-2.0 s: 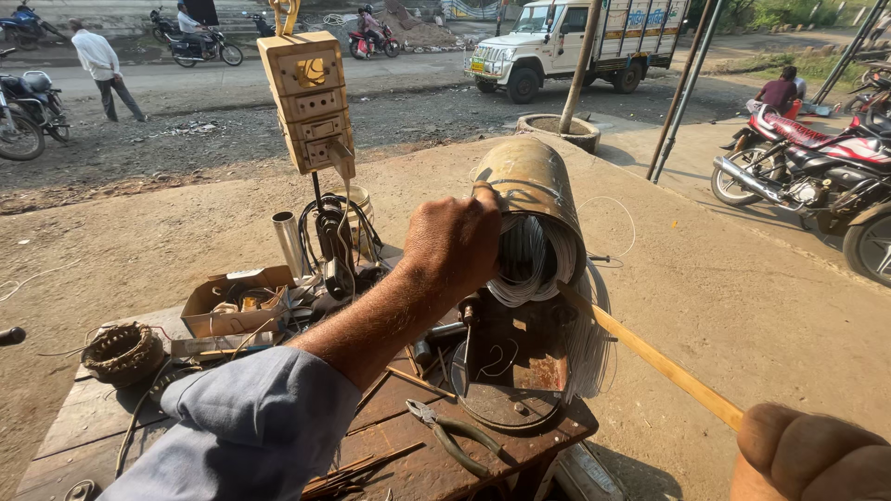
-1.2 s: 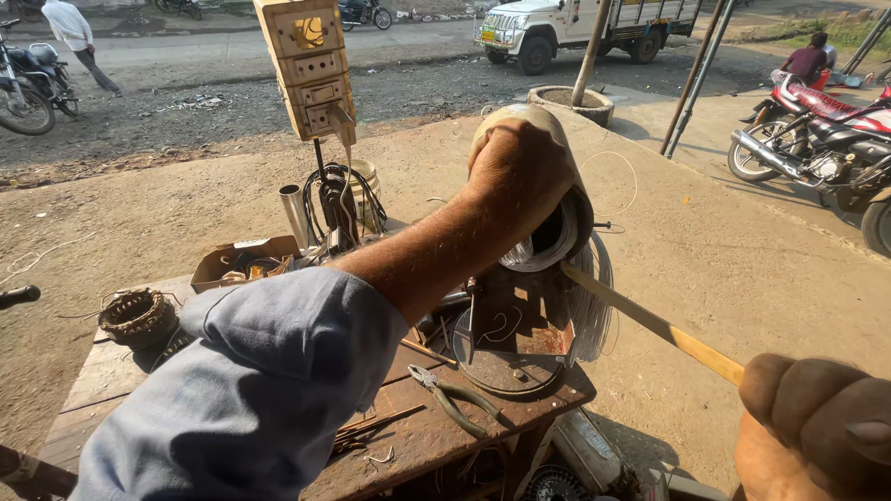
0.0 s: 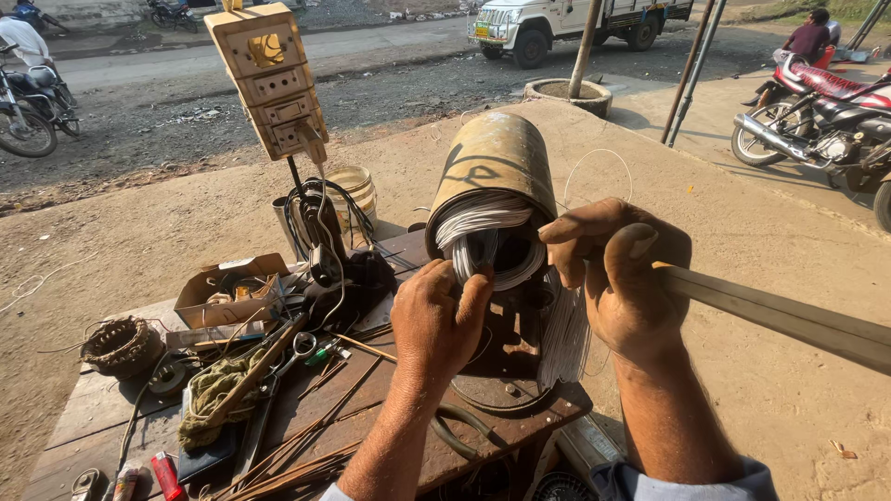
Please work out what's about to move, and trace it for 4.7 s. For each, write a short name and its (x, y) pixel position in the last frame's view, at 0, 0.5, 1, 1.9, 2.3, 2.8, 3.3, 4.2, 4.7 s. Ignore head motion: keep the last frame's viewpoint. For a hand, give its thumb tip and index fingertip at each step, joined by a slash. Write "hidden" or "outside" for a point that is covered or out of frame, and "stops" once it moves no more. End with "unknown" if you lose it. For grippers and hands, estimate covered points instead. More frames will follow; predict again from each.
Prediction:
long flat wooden stick: (696, 287) (692, 272) (687, 284) (673, 348) (657, 316) (668, 355) (663, 313) (635, 308) (652, 363)
left hand: (488, 274)/(468, 290) (485, 270)/(463, 298) (502, 286)/(484, 279) (505, 275)/(469, 260) (509, 279)/(485, 291) (515, 291)/(487, 291) (509, 306)/(488, 289) stops
right hand: (642, 231)/(554, 243) (614, 208)/(539, 229) (610, 210)/(545, 245) (600, 263)/(559, 249) (561, 241)/(531, 249) (643, 298)/(595, 284) (587, 254)/(551, 263) (543, 242)/(520, 252) (585, 289)/(552, 279)

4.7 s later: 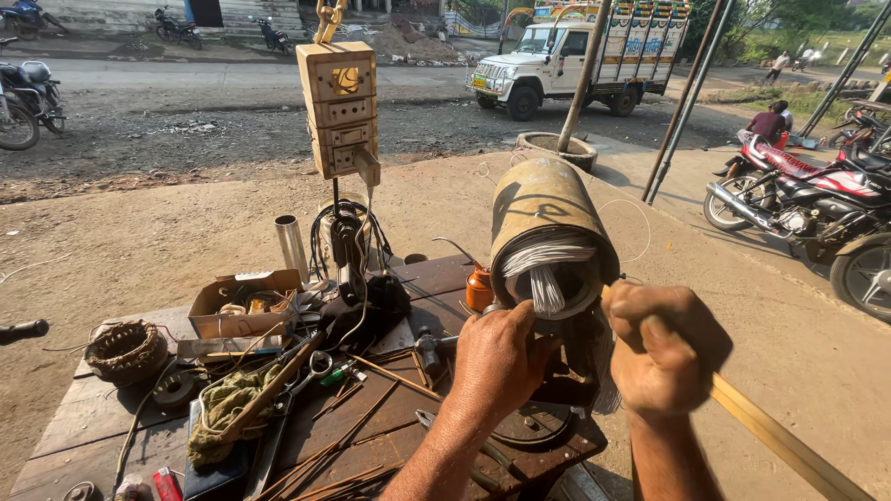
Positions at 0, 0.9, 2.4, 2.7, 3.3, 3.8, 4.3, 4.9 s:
long flat wooden stick: (724, 392) (718, 371) (679, 365) (679, 367) (659, 387) (704, 461) (544, 488) (462, 431)
left hand: (556, 342)/(535, 325) (550, 339)/(540, 321) (555, 334)/(535, 313) (564, 329)/(537, 319) (566, 313)/(539, 322) (530, 328)/(519, 298) (350, 446)/(351, 430) (382, 393)/(379, 368)
right hand: (656, 322)/(621, 311) (655, 294)/(622, 287) (609, 294)/(584, 294) (614, 294)/(588, 294) (641, 370)/(612, 382) outside/(844, 497) outside/(530, 489) (574, 377)/(600, 355)

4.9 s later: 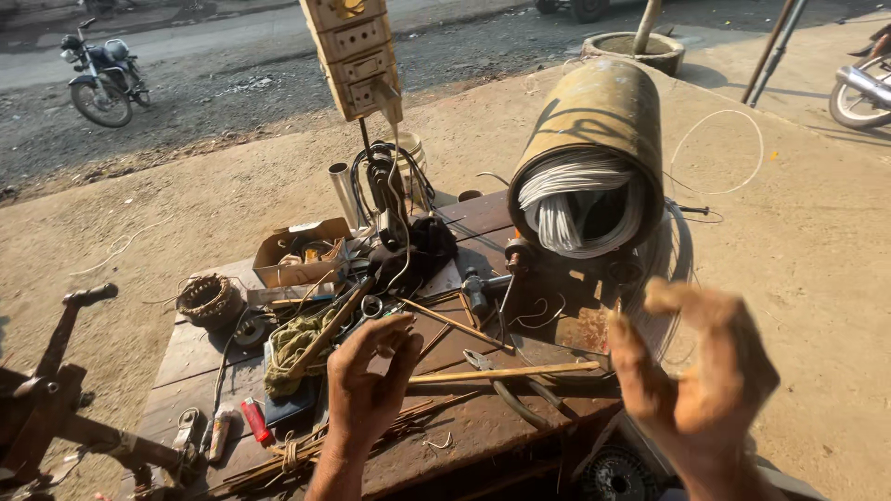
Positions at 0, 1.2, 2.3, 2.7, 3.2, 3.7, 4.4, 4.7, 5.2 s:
left hand: (418, 339)/(411, 316) (544, 210)/(523, 155) (557, 266)/(561, 237) (559, 270)/(564, 250) (572, 291)/(569, 246) (572, 274)/(573, 256) (572, 268)/(582, 237) (583, 270)/(577, 228) (580, 251)/(542, 180)
right hand: (617, 325)/(650, 300) (599, 172)/(588, 119) (624, 263)/(609, 243) (631, 267)/(628, 265) (629, 258)/(632, 255) (635, 262)/(637, 269) (631, 266)/(621, 251) (631, 253)/(667, 229) (618, 242)/(676, 168)

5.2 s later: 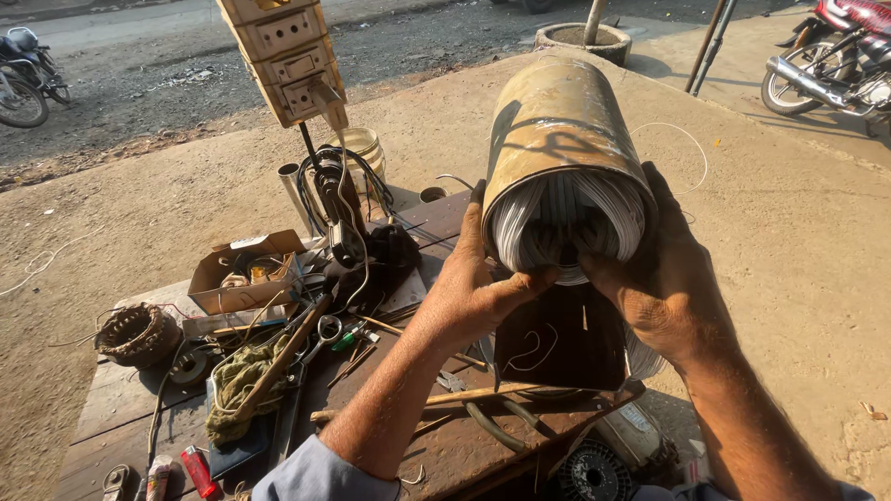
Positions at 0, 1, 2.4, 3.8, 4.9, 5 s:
cylindrical motor stator with white wire windings: (562, 167) (542, 167) (571, 171) (572, 164) (588, 171) (557, 168)
left hand: (551, 271)/(505, 189) (455, 316)/(438, 233) (497, 286)/(477, 243) (517, 278)/(546, 236) (545, 298)/(579, 252) (529, 304)/(547, 261)
right hand: (590, 257)/(645, 174) (710, 312)/(755, 250) (581, 309)/(593, 233) (576, 286)/(586, 273) (566, 294)/(570, 255) (541, 304)/(579, 293)

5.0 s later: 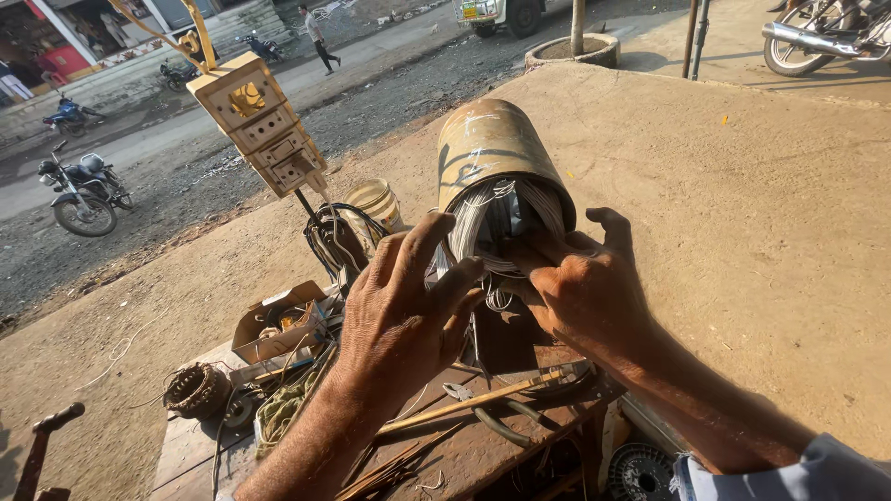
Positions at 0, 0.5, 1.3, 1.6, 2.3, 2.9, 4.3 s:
left hand: (475, 301)/(479, 263) (475, 290)/(496, 247) (482, 283)/(506, 245) (484, 286)/(501, 253) (494, 285)/(497, 242) (498, 292)/(502, 237) (504, 271)/(521, 251)
right hand: (515, 304)/(547, 288) (518, 276)/(506, 250) (519, 280)/(512, 246) (534, 299)/(529, 242) (539, 264)/(534, 242) (519, 286)/(519, 246) (536, 267)/(531, 243)

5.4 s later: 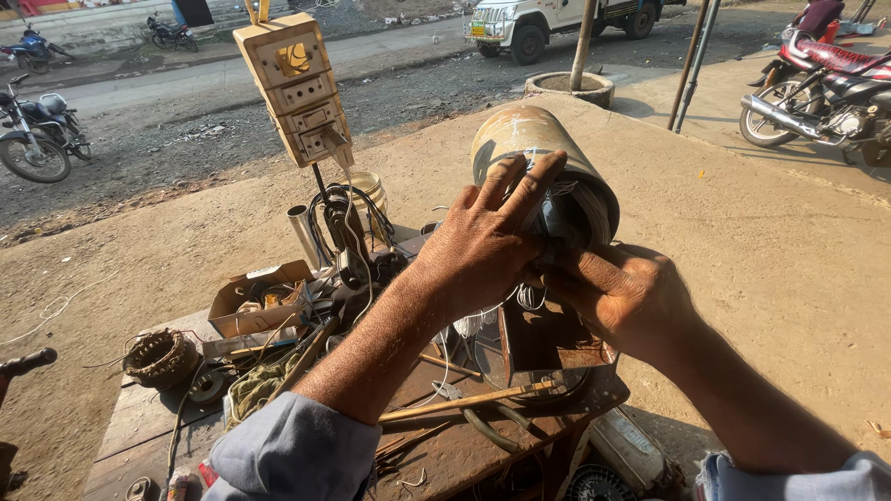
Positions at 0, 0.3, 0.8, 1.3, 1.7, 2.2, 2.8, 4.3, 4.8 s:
left hand: (541, 276)/(533, 263) (529, 288)/(538, 261) (528, 287)/(570, 254) (525, 288)/(570, 252) (527, 293)/(563, 251) (532, 295)/(560, 250) (505, 309)/(501, 257) (484, 314)/(487, 296) (501, 273)/(556, 230)
right hand: (556, 294)/(547, 280) (551, 278)/(562, 272) (618, 293)/(585, 262) (604, 265)/(583, 250) (585, 265)/(591, 260) (586, 318)/(589, 296) (566, 299)/(572, 294) (544, 320)/(554, 302) (518, 328)/(534, 308)

